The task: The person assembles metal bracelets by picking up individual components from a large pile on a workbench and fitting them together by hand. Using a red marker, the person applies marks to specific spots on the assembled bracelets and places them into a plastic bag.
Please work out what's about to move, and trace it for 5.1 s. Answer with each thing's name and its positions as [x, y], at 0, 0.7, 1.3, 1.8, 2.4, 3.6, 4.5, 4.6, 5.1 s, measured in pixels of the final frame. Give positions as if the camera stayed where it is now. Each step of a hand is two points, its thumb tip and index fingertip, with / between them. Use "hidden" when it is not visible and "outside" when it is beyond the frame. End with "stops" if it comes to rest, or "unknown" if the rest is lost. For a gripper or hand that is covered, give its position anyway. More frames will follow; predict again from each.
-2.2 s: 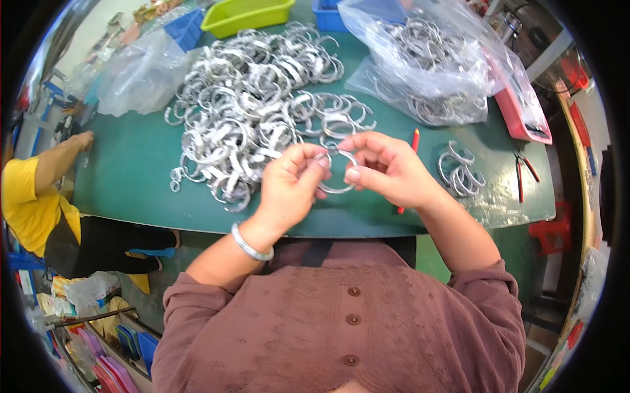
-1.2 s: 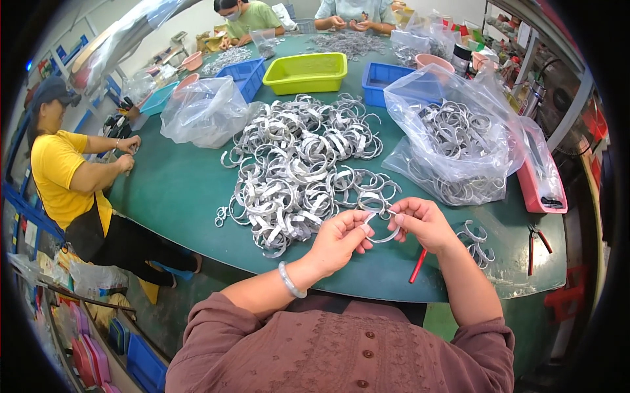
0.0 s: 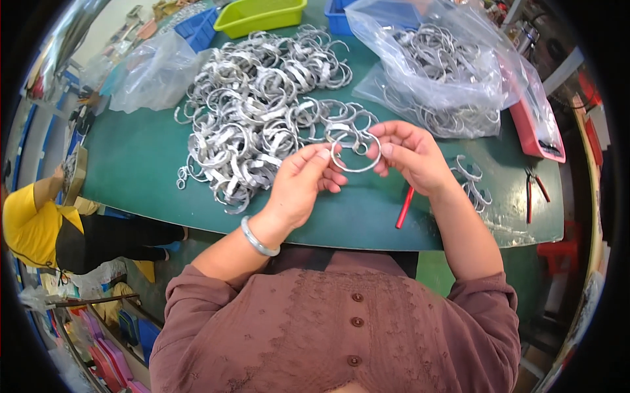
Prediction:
silver open cuff bracelet: [355, 152] [355, 150] [355, 148] [355, 148] [353, 148] [352, 150] [348, 154] stops
left hand: [324, 151]/[340, 149] [325, 150]/[338, 144] [322, 149]/[338, 142] [323, 148]/[337, 140] [343, 162]/[339, 138] [328, 155]/[336, 142] [323, 157]/[331, 135] [330, 157]/[331, 129] [327, 155]/[332, 119]
right hand: [385, 146]/[371, 132] [386, 146]/[371, 129] [385, 144]/[371, 128] [386, 147]/[372, 131] [384, 147]/[371, 127] [382, 152]/[369, 137] [375, 163]/[365, 147] [368, 178]/[361, 162] [365, 177]/[373, 129]

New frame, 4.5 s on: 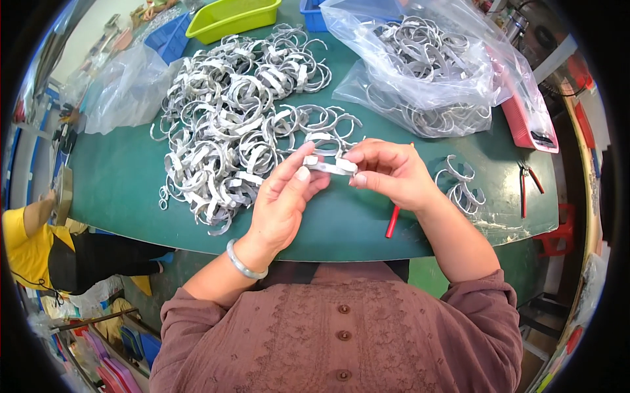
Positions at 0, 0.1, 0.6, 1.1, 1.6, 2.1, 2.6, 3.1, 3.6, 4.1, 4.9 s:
silver open cuff bracelet: [330, 166] [324, 169] [324, 168] [327, 168] [450, 31] hidden hidden hidden hidden hidden hidden
silver open cuff bracelet: [322, 142] [322, 142] [322, 142] [322, 142] [322, 142] [322, 142] [323, 137] [326, 156] [358, 154] [363, 163] [361, 169]
left hand: [302, 172]/[310, 145] [310, 173]/[310, 139] [306, 172]/[310, 130] [303, 165]/[320, 136] [304, 206]/[315, 190] [296, 215]/[307, 203] unknown
right hand: [359, 175]/[348, 157] [353, 191]/[343, 175] [349, 189]/[354, 140] [349, 189]/[347, 170] [471, 56]/[467, 39] [350, 129]/[348, 111] [337, 130]/[336, 131] [345, 137]/[339, 143] [379, 137]/[372, 138] [383, 146]/[375, 146] [388, 158]/[375, 157]

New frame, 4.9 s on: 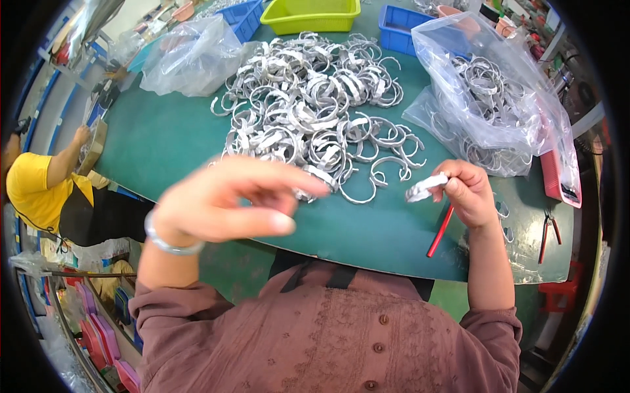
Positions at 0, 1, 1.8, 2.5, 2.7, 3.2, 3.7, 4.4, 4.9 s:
silver open cuff bracelet: [427, 188] [415, 159] [415, 160] [414, 160] [413, 161] [415, 159] [412, 165] [414, 159] [423, 154]
left hand: [289, 232]/[318, 191] [398, 155]/[402, 151] [387, 156]/[401, 149] [386, 156]/[401, 149] [386, 156]/[399, 148] [382, 151]/[396, 145] [384, 152]/[402, 149] [390, 167]/[384, 118] [387, 161]/[386, 119]
right hand: [450, 183]/[438, 180] [438, 168]/[428, 153] [437, 166]/[427, 155] [437, 165]/[425, 154] [438, 165]/[424, 155] [434, 174]/[432, 155] [428, 183]/[432, 168] [435, 175]/[444, 144] [444, 172]/[442, 159]

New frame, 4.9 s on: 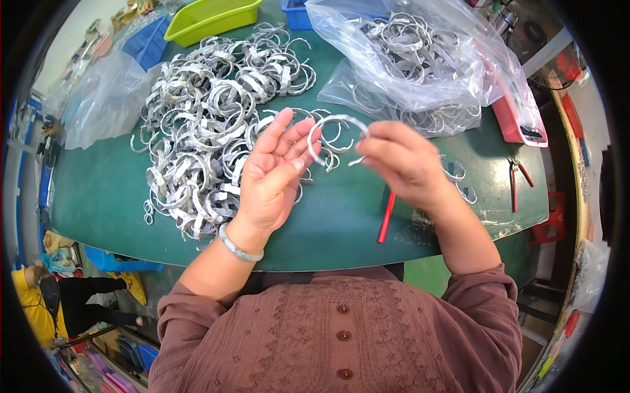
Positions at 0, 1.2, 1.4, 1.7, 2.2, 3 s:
silver open cuff bracelet: [337, 135] [350, 105] [333, 121] [321, 148] stops
left hand: [300, 158]/[292, 111] [287, 148]/[290, 126] [286, 144]/[294, 128] [296, 148]/[308, 134] [294, 147]/[309, 134] [292, 146]/[309, 141]
right hand: [371, 152]/[363, 140] [360, 131]/[360, 126] [361, 146]/[357, 138] [354, 160]/[342, 147] [358, 150]/[348, 131] [357, 148]/[347, 133]

